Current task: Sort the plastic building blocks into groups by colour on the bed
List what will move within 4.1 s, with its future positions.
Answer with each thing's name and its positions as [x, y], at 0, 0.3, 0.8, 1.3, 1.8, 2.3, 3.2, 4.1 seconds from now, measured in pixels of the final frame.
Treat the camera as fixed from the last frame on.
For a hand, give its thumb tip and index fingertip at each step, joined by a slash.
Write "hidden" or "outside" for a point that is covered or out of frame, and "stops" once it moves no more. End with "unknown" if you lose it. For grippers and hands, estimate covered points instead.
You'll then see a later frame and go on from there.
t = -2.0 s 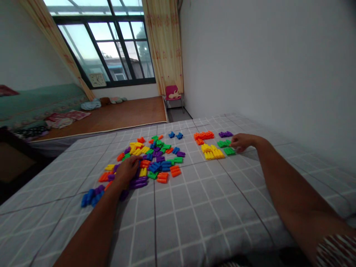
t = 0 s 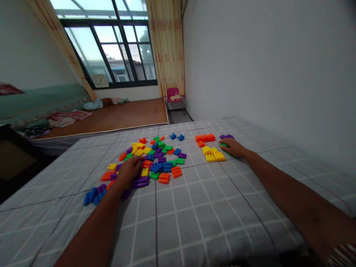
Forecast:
left hand: [141, 160]/[144, 158] [135, 151]/[139, 148] [125, 169]/[131, 166] [144, 167]/[148, 163] [156, 171]/[159, 164] [160, 165]/[161, 158] [153, 161]/[159, 156] [167, 157]/[167, 157]

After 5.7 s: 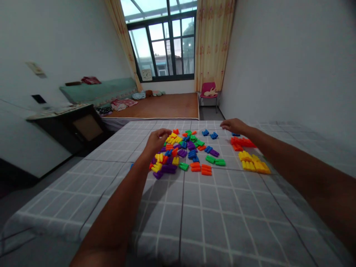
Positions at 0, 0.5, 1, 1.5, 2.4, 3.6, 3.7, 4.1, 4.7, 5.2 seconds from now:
blue block: [214, 136] [214, 136] [214, 136] [214, 136] [214, 136] [229, 131] stops
blue block: [205, 133] [205, 133] [205, 133] [205, 133] [205, 133] [205, 133] [205, 133] [205, 132] [212, 137] [227, 122]
blue block: [192, 154] [192, 154] [238, 127] [241, 133] hidden hidden hidden [244, 134] stops
left hand: [166, 136]/[172, 134] [167, 151]/[171, 151] stops
right hand: [219, 128]/[219, 128] [192, 155]/[192, 154] [240, 126]/[240, 124] [243, 132]/[245, 133] [214, 131]/[213, 129] [230, 136]/[227, 129] [231, 135]/[227, 127] [206, 134]/[202, 130] [216, 135]/[210, 129] [225, 126]/[224, 123]

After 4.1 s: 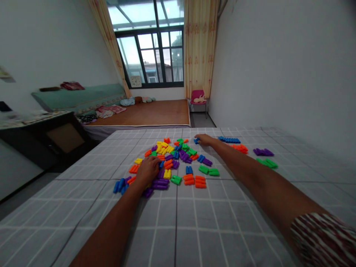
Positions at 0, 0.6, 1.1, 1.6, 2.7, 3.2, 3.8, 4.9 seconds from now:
blue block: [197, 140] [205, 145] [218, 129] [220, 137] hidden [222, 140] stops
blue block: [119, 185] [119, 185] [119, 185] [119, 185] [119, 185] [119, 185] [119, 185] [187, 154]
left hand: [158, 164]/[162, 163] [158, 164]/[162, 162] [157, 164]/[161, 162] [157, 164]/[162, 162] [158, 160]/[162, 157] [148, 165]/[153, 163] [124, 152]/[129, 147] [163, 165]/[169, 162]
right hand: [199, 143]/[194, 138] [208, 143]/[202, 137] [217, 134]/[215, 131] [221, 139]/[219, 136] unknown

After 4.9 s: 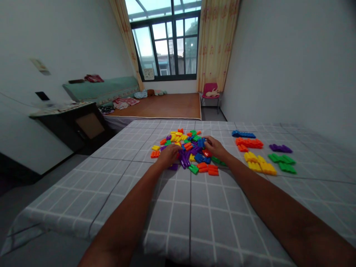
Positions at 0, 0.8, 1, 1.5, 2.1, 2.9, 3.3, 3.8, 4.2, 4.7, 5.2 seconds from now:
blue block: [201, 142] [203, 142] [232, 127] [234, 126] [229, 132] stops
blue block: hidden hidden hidden hidden hidden hidden hidden hidden [185, 135] [177, 143] [214, 133]
left hand: [177, 152]/[183, 150] [190, 152]/[190, 147] [191, 155]/[193, 152] [190, 157]/[192, 156] [188, 156]/[192, 155] [177, 148]/[180, 146] [185, 158]/[188, 154] [171, 153]/[171, 154] [172, 148]/[174, 146] [179, 144]/[177, 144] [178, 149]/[179, 147]
right hand: [204, 144]/[201, 140] [204, 148]/[198, 139] [230, 133]/[226, 126] [234, 129]/[232, 124] [232, 136]/[227, 128] [227, 136]/[221, 132] [202, 143]/[197, 141] [195, 157]/[194, 158] [188, 138]/[185, 137] [179, 150]/[174, 142] unknown

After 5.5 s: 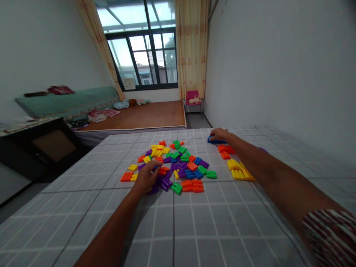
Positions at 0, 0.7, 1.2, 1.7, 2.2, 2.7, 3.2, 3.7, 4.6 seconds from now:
orange block: [192, 165] [192, 165] hidden hidden hidden [193, 167] [185, 164] [180, 172] [236, 155]
left hand: [159, 168]/[162, 165] [160, 168]/[163, 166] [163, 174]/[166, 175] [178, 177]/[178, 170] [158, 166]/[159, 168] [167, 173]/[170, 172] [173, 172]/[176, 166] [177, 171]/[178, 169] [175, 174]/[176, 171]
right hand: [210, 140]/[210, 137] [210, 143]/[208, 135] [185, 179]/[180, 175] [177, 173]/[176, 168] [189, 163]/[189, 165] [194, 164]/[192, 162] [188, 161]/[187, 161] [182, 178]/[175, 168] [241, 158]/[238, 155]

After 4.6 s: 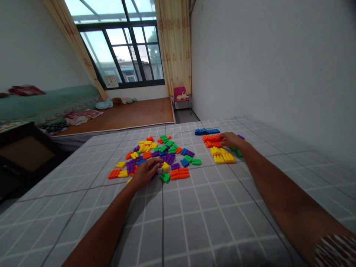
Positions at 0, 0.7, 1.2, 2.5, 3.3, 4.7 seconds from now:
orange block: [184, 173] [184, 173] [186, 167] [219, 141] [217, 145] hidden
orange block: [175, 174] [175, 174] [175, 174] [175, 174] [175, 174] [209, 133]
right hand: [222, 145]/[219, 143] [195, 153]/[192, 153] [187, 172]/[181, 169] [220, 147]/[216, 143] [194, 157]/[189, 156] [212, 135]/[209, 130]

